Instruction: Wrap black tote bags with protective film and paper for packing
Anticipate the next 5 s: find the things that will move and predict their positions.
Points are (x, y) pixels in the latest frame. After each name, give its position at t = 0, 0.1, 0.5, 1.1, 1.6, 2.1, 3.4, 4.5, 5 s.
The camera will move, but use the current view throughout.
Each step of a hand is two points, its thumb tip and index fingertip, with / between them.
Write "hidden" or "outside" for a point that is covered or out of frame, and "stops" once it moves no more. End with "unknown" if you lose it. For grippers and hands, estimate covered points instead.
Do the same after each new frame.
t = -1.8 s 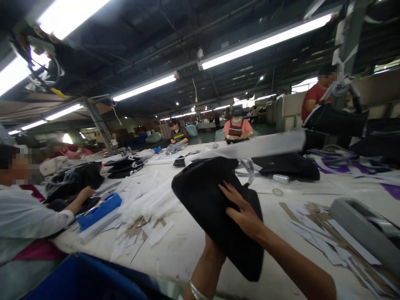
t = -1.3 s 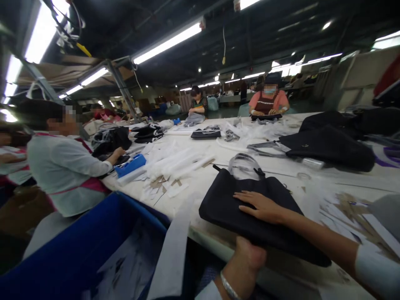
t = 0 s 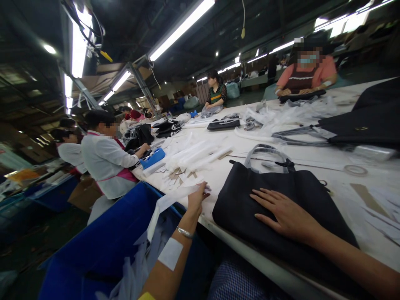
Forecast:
long translucent film strip: (172, 200) (178, 183) (195, 188) (205, 172) (251, 193) (258, 201) (255, 200) stops
left hand: (206, 181)/(206, 183) (199, 179)/(201, 181) (206, 186)/(206, 183) (202, 165)/(207, 161) (277, 209)/(287, 207) (296, 231)/(302, 222) (293, 229)/(298, 220) stops
right hand: (258, 217)/(250, 195) (258, 217)/(250, 195) (258, 217)/(250, 196) (259, 217)/(250, 196) (314, 210)/(301, 203) (366, 211)/(361, 203) (350, 220)/(370, 208) outside unknown

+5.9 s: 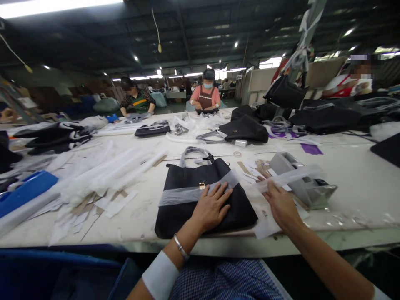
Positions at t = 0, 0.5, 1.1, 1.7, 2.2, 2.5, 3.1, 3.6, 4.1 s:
left hand: (230, 206)/(233, 190) (233, 208)/(234, 195) (230, 207)/(238, 195) (233, 215)/(237, 200) (226, 214)/(232, 214) (208, 203)/(215, 195) (191, 200)/(195, 200) (209, 217)/(207, 197) (217, 213)/(217, 197)
right hand: (267, 179)/(262, 174) (227, 183)/(221, 173) (260, 159)/(254, 155) (219, 190)/(209, 183) (218, 189)/(209, 181) (216, 194)/(205, 186) (212, 202)/(201, 193) (211, 202)/(202, 192) (218, 210)/(213, 194)

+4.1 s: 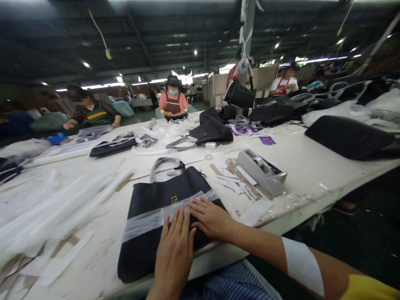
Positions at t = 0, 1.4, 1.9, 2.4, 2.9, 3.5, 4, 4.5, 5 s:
long translucent film strip: (170, 214) (169, 214) (169, 215) (169, 214) (171, 214) (159, 219) (162, 219) (165, 217) (169, 215)
left hand: (191, 229)/(190, 210) (198, 228)/(191, 210) stops

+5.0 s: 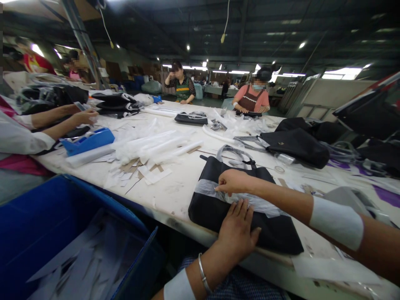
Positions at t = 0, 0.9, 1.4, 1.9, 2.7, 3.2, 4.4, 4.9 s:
right hand: (217, 189)/(225, 192) (231, 197)/(232, 195) (234, 196)/(235, 191) (342, 196)/(339, 192) outside outside (217, 188)/(229, 196) (232, 192)/(235, 187)

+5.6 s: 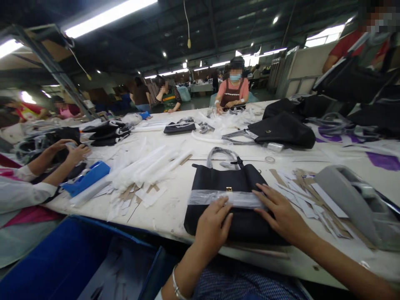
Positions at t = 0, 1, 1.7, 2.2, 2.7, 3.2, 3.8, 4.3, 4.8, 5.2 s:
black tote bag: (231, 203) (238, 203) (234, 195) (235, 201) (236, 205) (238, 206) (238, 209) (237, 209) (239, 206) (238, 209)
long translucent film strip: (228, 199) (234, 216) stops
small white protective sleeve: hidden (229, 161) (236, 160) (225, 174) (225, 170) (228, 163) (222, 166) (222, 171) (223, 172) (226, 172)
left hand: (230, 215)/(233, 204) (201, 169)/(201, 164) (232, 165)/(230, 167) (218, 169)/(215, 171) unknown
right hand: (258, 207)/(252, 193) (257, 169)/(253, 164) (238, 154)/(235, 150) (231, 176)/(232, 178) (232, 176)/(230, 178) (237, 167)/(234, 171) (234, 173)/(229, 174) (228, 172)/(226, 172) (224, 171)/(230, 179) (216, 166)/(218, 167)

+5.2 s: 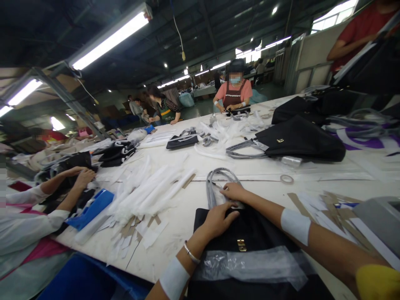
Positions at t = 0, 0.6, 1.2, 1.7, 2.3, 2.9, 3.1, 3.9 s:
black tote bag: (250, 261) (251, 263) (256, 273) (259, 276) (250, 270) (253, 271) (254, 271) (260, 275)
long translucent film strip: (250, 267) (250, 267) (250, 267) (250, 267) (250, 267) (250, 267) (250, 267) (246, 256)
small white protective sleeve: (233, 203) (235, 203) (228, 210) (234, 211) (239, 231) stops
left hand: (238, 214)/(237, 208) (241, 219)/(235, 212) (224, 201)/(226, 201) (233, 217)/(234, 214) (245, 262)/(249, 259) (249, 269)/(252, 262) (247, 271)/(251, 262) (242, 259)/(240, 241)
right hand: (221, 191)/(224, 191) (221, 187)/(221, 188) (233, 217)/(228, 201) (241, 214)/(229, 205) (263, 254)/(243, 248) (259, 269)/(261, 265) (261, 277)/(263, 267) (266, 262)/(254, 246)

